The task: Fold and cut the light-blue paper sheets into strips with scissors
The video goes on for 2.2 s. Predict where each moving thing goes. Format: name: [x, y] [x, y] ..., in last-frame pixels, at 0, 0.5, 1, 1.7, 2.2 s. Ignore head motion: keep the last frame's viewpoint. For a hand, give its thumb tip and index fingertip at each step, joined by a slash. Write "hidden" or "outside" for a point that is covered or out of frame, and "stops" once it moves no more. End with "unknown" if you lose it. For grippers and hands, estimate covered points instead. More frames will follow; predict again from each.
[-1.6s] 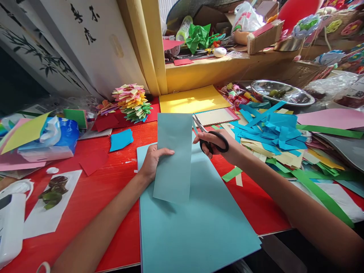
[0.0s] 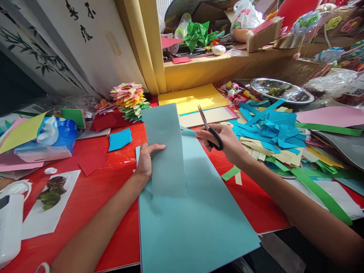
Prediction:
black-handled scissors: [209, 133] [189, 152] [189, 158] stops
folded light-blue paper sheet: [166, 150] [157, 147] [159, 147] [164, 151] [167, 149]
narrow light-blue paper strip: [189, 133] [198, 134] [192, 133] [262, 130] [262, 130]
left hand: [164, 145]/[158, 145] [153, 143]/[153, 137] [155, 142]/[157, 136] [162, 145]/[159, 142] [163, 144]/[160, 141]
right hand: [198, 132]/[201, 140] [189, 151]/[182, 146] [205, 134]/[203, 132] [275, 92]/[292, 100] [320, 236]/[306, 216]

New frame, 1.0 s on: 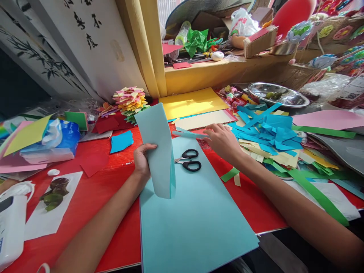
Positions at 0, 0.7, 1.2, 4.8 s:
black-handled scissors: [188, 160] [188, 160] [188, 160] [181, 163]
folded light-blue paper sheet: [160, 149] [165, 153] [167, 151] [156, 151]
narrow light-blue paper strip: [192, 135] [260, 134] stops
left hand: [156, 144]/[158, 139] [163, 147]/[159, 144] [164, 146]/[161, 143] [141, 141]/[146, 140]
right hand: [205, 136]/[203, 135] [270, 97]/[287, 104] [317, 235]/[303, 216] [180, 170]/[184, 158]

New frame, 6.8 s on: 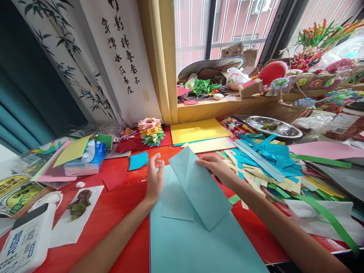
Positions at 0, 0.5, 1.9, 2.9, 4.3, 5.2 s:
folded light-blue paper sheet: [200, 187] [203, 190] [206, 189] [207, 191] [185, 230] [190, 232]
left hand: [165, 162]/[163, 155] [172, 167]/[176, 162] [176, 169]/[180, 160] [176, 172]/[177, 169] [184, 186]/[182, 188] [186, 189]/[185, 191]
right hand: [198, 160]/[199, 168] [195, 164]/[196, 171] [199, 164]/[199, 171] [196, 165]/[195, 170] [185, 187]/[184, 186] [187, 187]/[185, 192]

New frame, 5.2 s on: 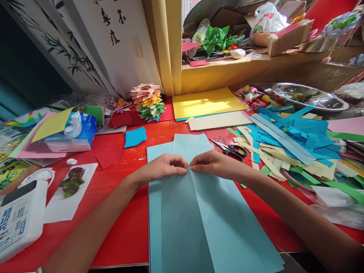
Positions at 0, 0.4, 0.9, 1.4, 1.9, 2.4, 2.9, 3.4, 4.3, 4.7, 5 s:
folded light-blue paper sheet: [193, 220] [191, 220] [191, 218] [191, 218] [193, 217] [193, 215] [193, 216] [189, 201] [187, 194] [192, 195] [195, 195]
left hand: [189, 171]/[188, 173] [191, 170]/[189, 173] [189, 167]/[190, 170] [189, 167]/[190, 170] [191, 166]/[190, 168] [190, 166]/[190, 168] [190, 165]/[190, 168] [174, 152]/[176, 151] [169, 147]/[168, 150] [168, 151]/[168, 153] [168, 151]/[168, 154]
right hand: [191, 168]/[188, 173] [192, 170]/[191, 176] [192, 168]/[189, 174] [193, 169]/[188, 174] [195, 166]/[190, 172] [194, 165]/[192, 172] [196, 164]/[191, 171] [191, 160]/[184, 147] stops

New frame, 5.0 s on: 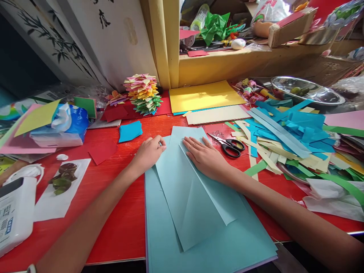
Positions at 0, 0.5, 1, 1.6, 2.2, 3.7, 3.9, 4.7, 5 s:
folded light-blue paper sheet: [192, 190] [194, 190] [184, 180] [184, 178] [184, 179] [179, 168] [174, 156] [173, 160] [171, 158]
left hand: [165, 146]/[164, 148] [166, 148]/[164, 150] [163, 141]/[161, 137] [161, 149]/[154, 133] [162, 152]/[157, 136] [163, 153]/[154, 130] [159, 140]/[148, 121] unknown

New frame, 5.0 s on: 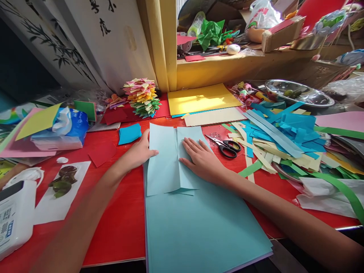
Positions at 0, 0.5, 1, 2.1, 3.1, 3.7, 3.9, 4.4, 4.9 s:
folded light-blue paper sheet: [169, 159] [166, 154] [166, 154] [165, 156] [159, 158] [144, 151] [166, 132] [218, 153] [203, 148]
left hand: [161, 150]/[153, 130] [160, 146]/[150, 130] [160, 158]/[160, 144] [159, 162]/[161, 140] [152, 166]/[159, 141] [142, 153]/[148, 136] [160, 140]/[163, 137] [168, 144]/[168, 141] [172, 148]/[172, 140]
right hand: [180, 159]/[182, 141] [173, 173]/[179, 147] [174, 174]/[179, 146] [176, 169]/[179, 145] unknown

